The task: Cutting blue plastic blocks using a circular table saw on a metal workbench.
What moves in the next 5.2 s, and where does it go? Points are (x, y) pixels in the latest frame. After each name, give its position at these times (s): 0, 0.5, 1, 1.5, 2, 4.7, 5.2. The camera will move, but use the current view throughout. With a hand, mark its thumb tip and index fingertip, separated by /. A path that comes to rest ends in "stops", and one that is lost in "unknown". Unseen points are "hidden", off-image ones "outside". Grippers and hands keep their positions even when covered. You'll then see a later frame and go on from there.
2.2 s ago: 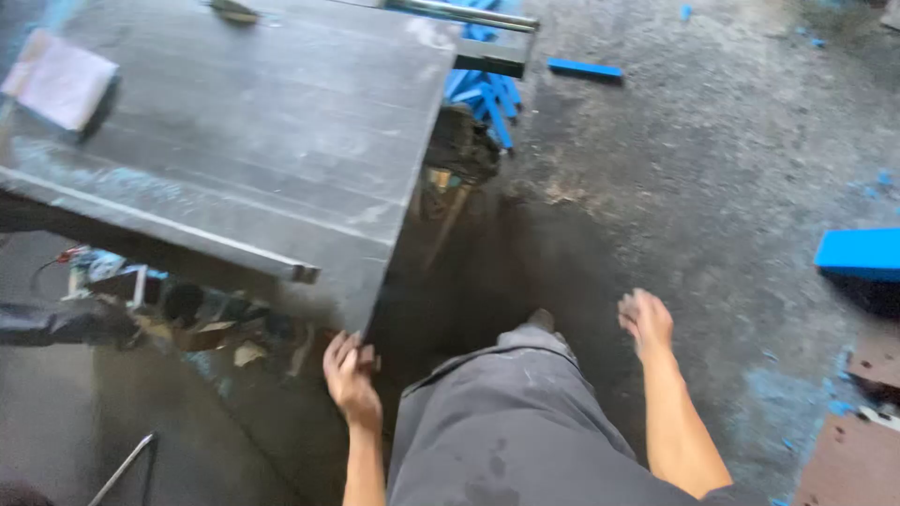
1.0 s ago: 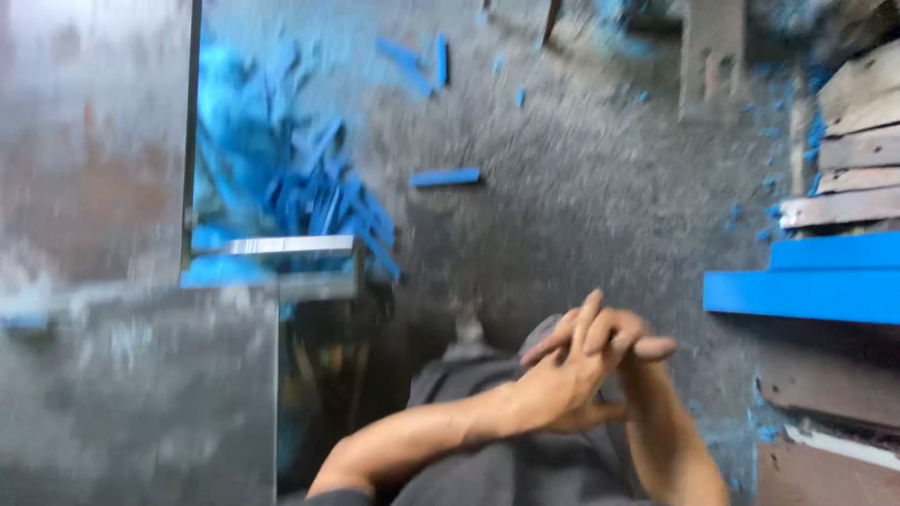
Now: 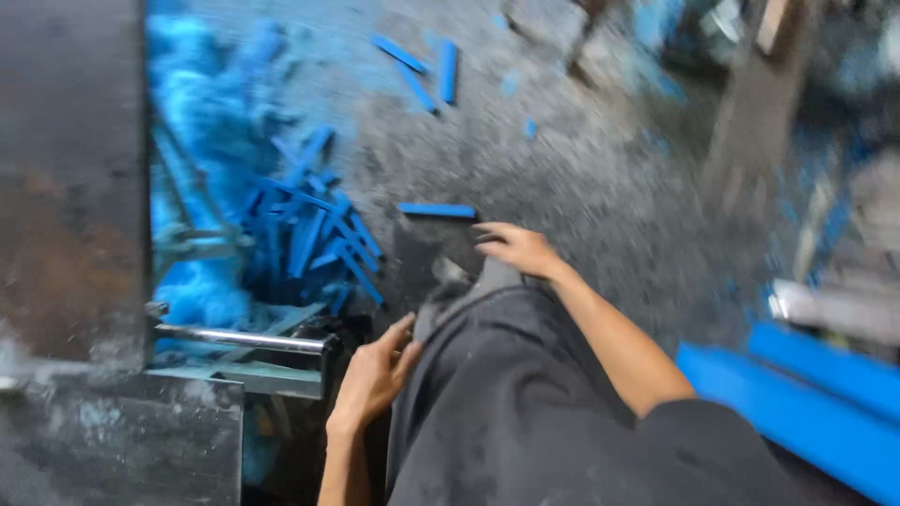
left hand: (412, 338)/(403, 308) (343, 303)/(329, 278) (363, 288)/(365, 287) (385, 250)/(383, 252) (324, 207)/(334, 211) unknown
right hand: (484, 248)/(479, 227) (575, 278)/(572, 280) (526, 123)/(525, 124) (548, 22)/(549, 23) outside unknown

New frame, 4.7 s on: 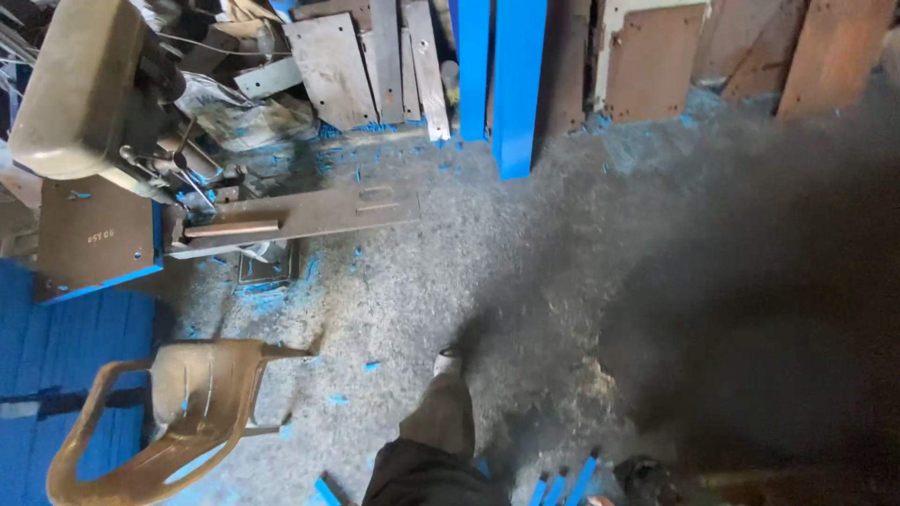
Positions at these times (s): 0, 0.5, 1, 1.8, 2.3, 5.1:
long blue plastic plank: (519, 82) (519, 82) (519, 82) (519, 82) outside hidden

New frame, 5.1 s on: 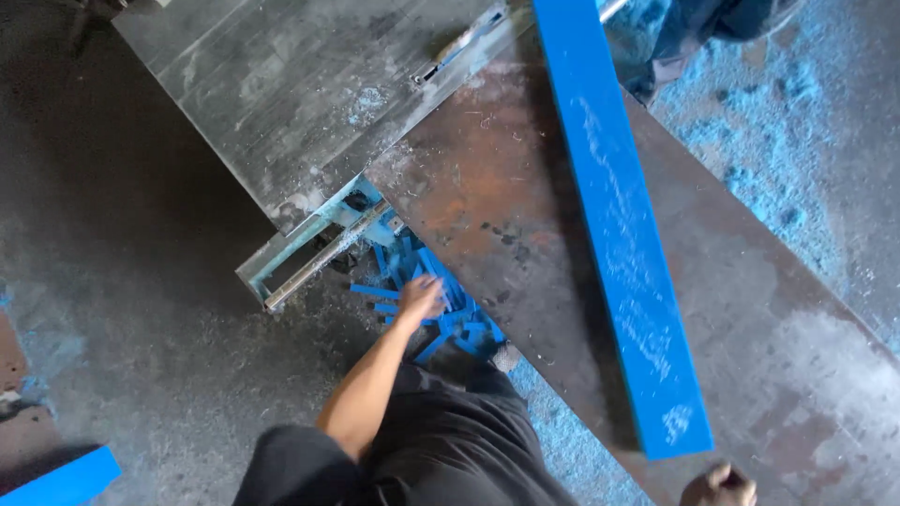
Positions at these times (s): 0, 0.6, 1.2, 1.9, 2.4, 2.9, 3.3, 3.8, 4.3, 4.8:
left hand: (441, 280)/(441, 281) (347, 374)/(345, 373) (319, 380)/(324, 379) (238, 471)/(246, 465) (213, 444)/(223, 441) unknown
right hand: (721, 470)/(725, 474) (538, 364)/(574, 322) (611, 286)/(629, 252) (518, 430)/(522, 425) (369, 351)/(378, 342) (302, 313)/(319, 318) (297, 307)/(310, 311) (213, 243)/(227, 244) (258, 129)/(272, 115) (269, 129)/(287, 116)

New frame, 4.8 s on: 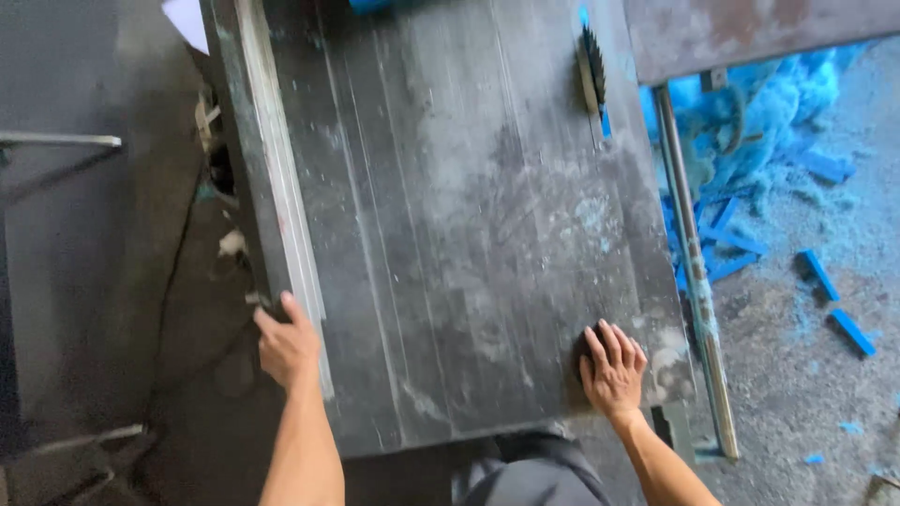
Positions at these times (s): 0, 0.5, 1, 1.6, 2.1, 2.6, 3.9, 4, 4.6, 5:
left hand: (287, 296)/(261, 308) (288, 289)/(278, 308) (287, 288)/(282, 310) (284, 290)/(275, 311) (281, 289)/(274, 316) (280, 290)/(276, 316) (286, 290)/(283, 315) stops

